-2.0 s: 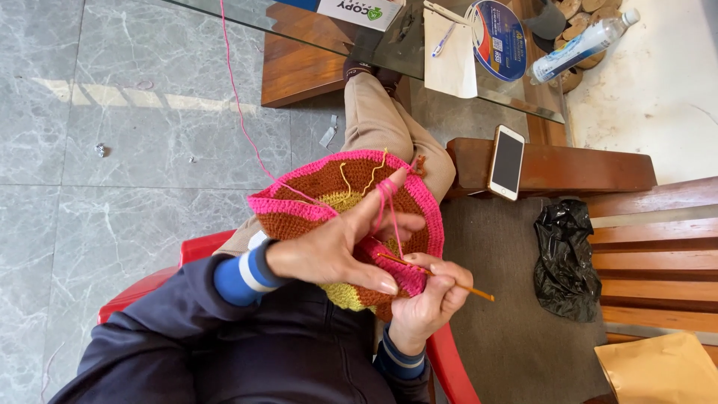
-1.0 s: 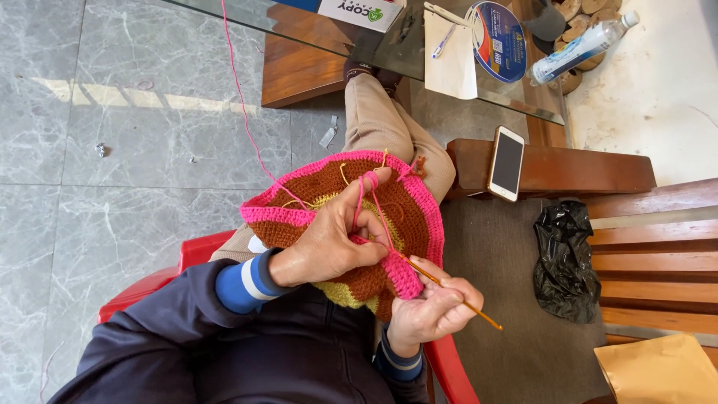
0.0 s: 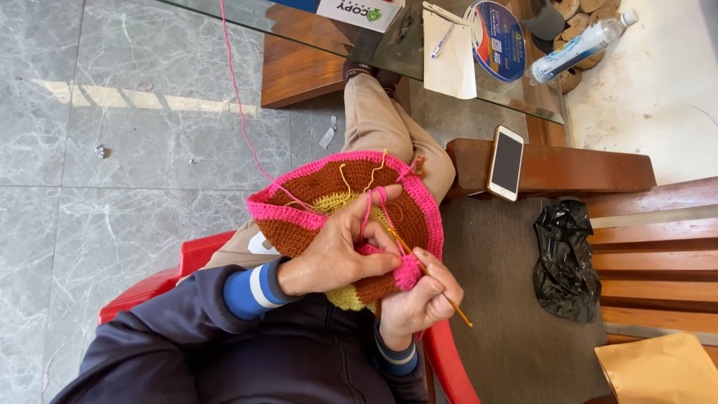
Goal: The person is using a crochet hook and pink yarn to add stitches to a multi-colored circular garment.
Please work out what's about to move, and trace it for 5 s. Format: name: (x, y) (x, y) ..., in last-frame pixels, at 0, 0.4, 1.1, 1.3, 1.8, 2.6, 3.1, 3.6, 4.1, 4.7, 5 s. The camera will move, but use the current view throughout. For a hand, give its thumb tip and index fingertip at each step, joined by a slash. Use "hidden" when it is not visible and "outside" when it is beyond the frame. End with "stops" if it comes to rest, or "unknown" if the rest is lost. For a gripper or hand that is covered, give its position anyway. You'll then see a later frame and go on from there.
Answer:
orange metal crochet hook: (431, 279) (408, 266) (448, 298) (448, 298) (446, 280) (436, 263) (413, 290) (438, 300) (417, 263) (444, 274) (427, 285)
pink yarn strand: (377, 195) (375, 194) (381, 200) (385, 205) (383, 208) (379, 207) (373, 200) (376, 212) (383, 227) (369, 218) (378, 189)
left hand: (403, 265)/(401, 186) (405, 272)/(396, 183) (386, 266)/(410, 201) (390, 276)/(413, 203) (391, 266)/(411, 212) (381, 257)/(403, 208) (392, 246)/(397, 199) (383, 254)/(382, 245) (395, 264)/(407, 239) (365, 240)/(413, 221) (407, 273)/(391, 171)
right hand: (437, 277)/(431, 268) (406, 274)/(409, 263) (457, 304)/(451, 294) (453, 302)/(450, 290) (462, 282)/(448, 275) (464, 270)/(448, 263) (410, 282)/(411, 272) (440, 300)/(438, 292) (424, 264)/(413, 261) (462, 274)/(448, 268) (430, 287)/(429, 280)

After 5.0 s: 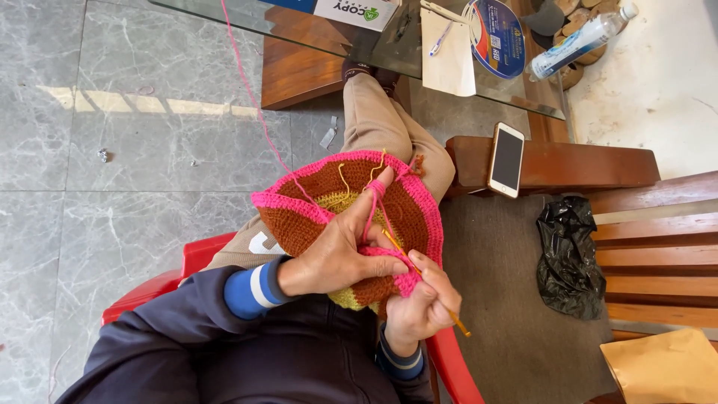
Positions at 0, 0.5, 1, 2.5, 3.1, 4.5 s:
orange metal crochet hook: (426, 283) (424, 272) (452, 276) (432, 270) (445, 279) (441, 266)
pink yarn strand: (376, 187) (374, 189) (377, 191) (382, 208) (387, 217) (373, 204)
left hand: (405, 270)/(388, 168) (401, 270)/(388, 174) (394, 264)/(401, 179) (398, 273)/(409, 199) (382, 277)/(412, 220) (379, 254)/(402, 209)
right hand: (429, 284)/(428, 277) (422, 272)/(420, 259) (472, 283)/(454, 275) (446, 272)/(434, 266) (465, 286)/(451, 276) (465, 269)/(448, 263)

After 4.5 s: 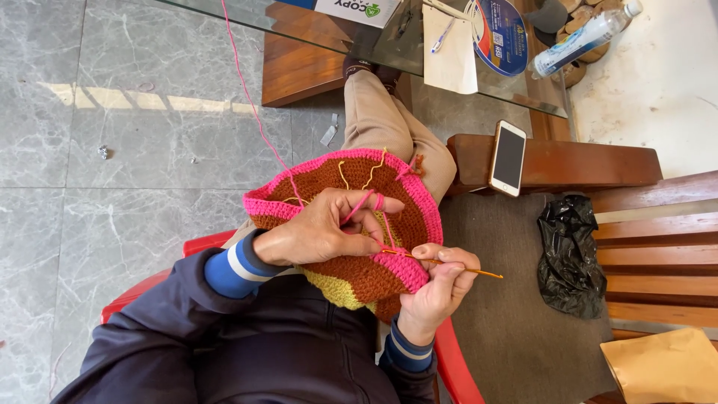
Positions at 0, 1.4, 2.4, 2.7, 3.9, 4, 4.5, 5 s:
orange metal crochet hook: (442, 264) (432, 268) (407, 270) (448, 289) (405, 265) (408, 259) (444, 293) (446, 284)
pink yarn strand: (375, 201) (375, 213) (368, 183) (366, 178) (367, 185) (371, 189) (374, 192) (378, 203)
left hand: (381, 251)/(404, 206) (390, 260)/(396, 240) (399, 269)/(379, 167) (396, 269)/(381, 159) (401, 265)/(385, 168) (398, 270)/(390, 175) (379, 256)/(406, 190) (376, 261)/(409, 207)
right hand: (467, 267)/(449, 260) (445, 270)/(436, 264) (407, 275)/(414, 266) (460, 300)/(445, 283) (396, 266)/(402, 258) (409, 274)/(410, 259) (455, 303)/(453, 287) (463, 285)/(453, 276)

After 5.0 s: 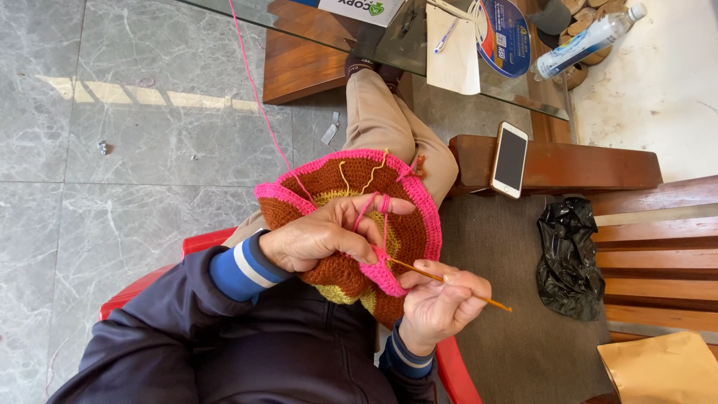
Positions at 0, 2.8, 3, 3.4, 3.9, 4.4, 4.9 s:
orange metal crochet hook: (448, 285) (321, 193) (326, 203) (321, 200) (324, 24) (420, 166) (414, 168)
pink, brown and yellow crocheted hat: (351, 227) (315, 206) (292, 222) (250, 248) (257, 168) (308, 196) (310, 191)
pink yarn strand: (380, 203) (282, 201) (274, 214) (235, 217) (198, 41) (347, 165) (333, 130)
left hand: (378, 261)/(411, 207) (293, 208)/(291, 207) (294, 217)/(280, 236) (264, 227)/(266, 216) (246, 53)/(250, 54) (363, 178)/(358, 194) (365, 182)/(345, 95)

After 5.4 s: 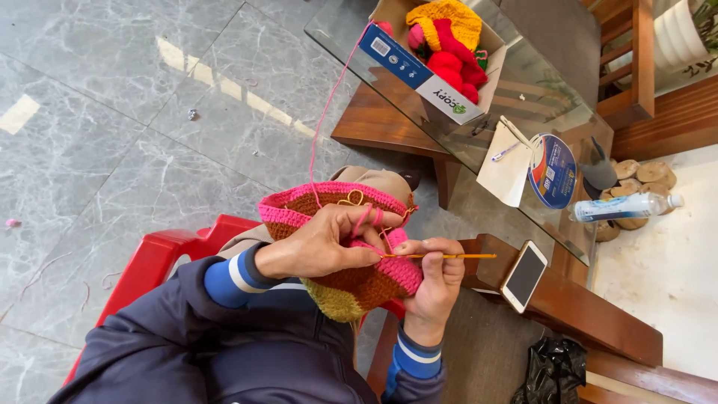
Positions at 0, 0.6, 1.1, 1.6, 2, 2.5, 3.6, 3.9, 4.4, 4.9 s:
orange metal crochet hook: (438, 256) (435, 279) (436, 294) (432, 253) (426, 270) (425, 270) (430, 266) (414, 252) (428, 273) (445, 276)
pink yarn strand: (371, 215) (371, 208) (365, 213) (371, 213) (346, 213) (357, 181) (369, 192) (357, 182) (358, 178) (367, 185)
left hand: (382, 258)/(407, 216) (380, 244)/(398, 205) (378, 244)/(388, 234) (392, 250)/(396, 231) (351, 230)/(339, 248) (396, 243)/(364, 164) (399, 263)/(389, 182) (395, 244)/(376, 169) (388, 251)/(373, 163) (376, 250)/(395, 178)
right hand: (437, 252)/(427, 245) (411, 255)/(405, 246) (416, 279)/(417, 265) (425, 248)/(420, 242) (428, 254)/(420, 250) (410, 253)/(409, 243) (417, 253)/(415, 250) (410, 253)/(406, 236) (426, 273)/(418, 254) (460, 283)/(442, 271)

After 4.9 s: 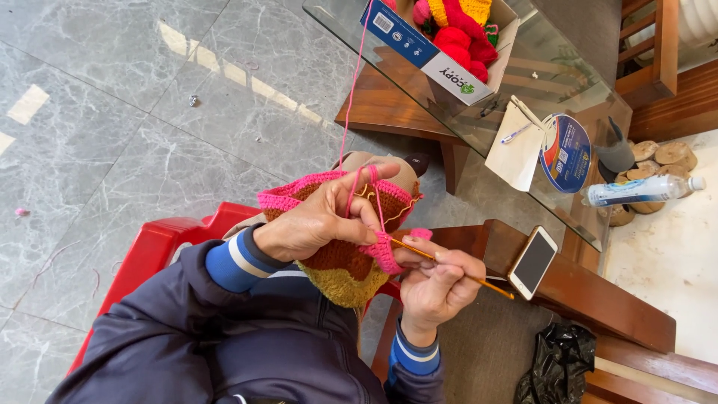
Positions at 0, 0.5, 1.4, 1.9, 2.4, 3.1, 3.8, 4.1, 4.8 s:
orange metal crochet hook: (450, 267) (411, 258) (428, 294) (420, 289) (407, 267) (421, 300) (434, 251) (430, 259) (449, 256)
pink yarn strand: (368, 173) (372, 181) (372, 181) (369, 176) (369, 183) (361, 176) (380, 192) (365, 188) (365, 198)
left hand: (377, 240)/(397, 164) (399, 255)/(395, 167) (381, 239)/(403, 177) (393, 252)/(389, 158) (398, 254)/(387, 163) (375, 235)/(394, 169) (401, 264)/(409, 180) (375, 244)/(392, 182) (383, 241)/(400, 196)
right hand: (465, 274)/(446, 261) (400, 250)/(405, 241) (428, 294)/(429, 278) (415, 294)/(420, 279) (398, 269)/(407, 259) (417, 298)/(421, 283) (439, 250)/(427, 244) (409, 240)/(410, 235) (466, 258)/(443, 249)

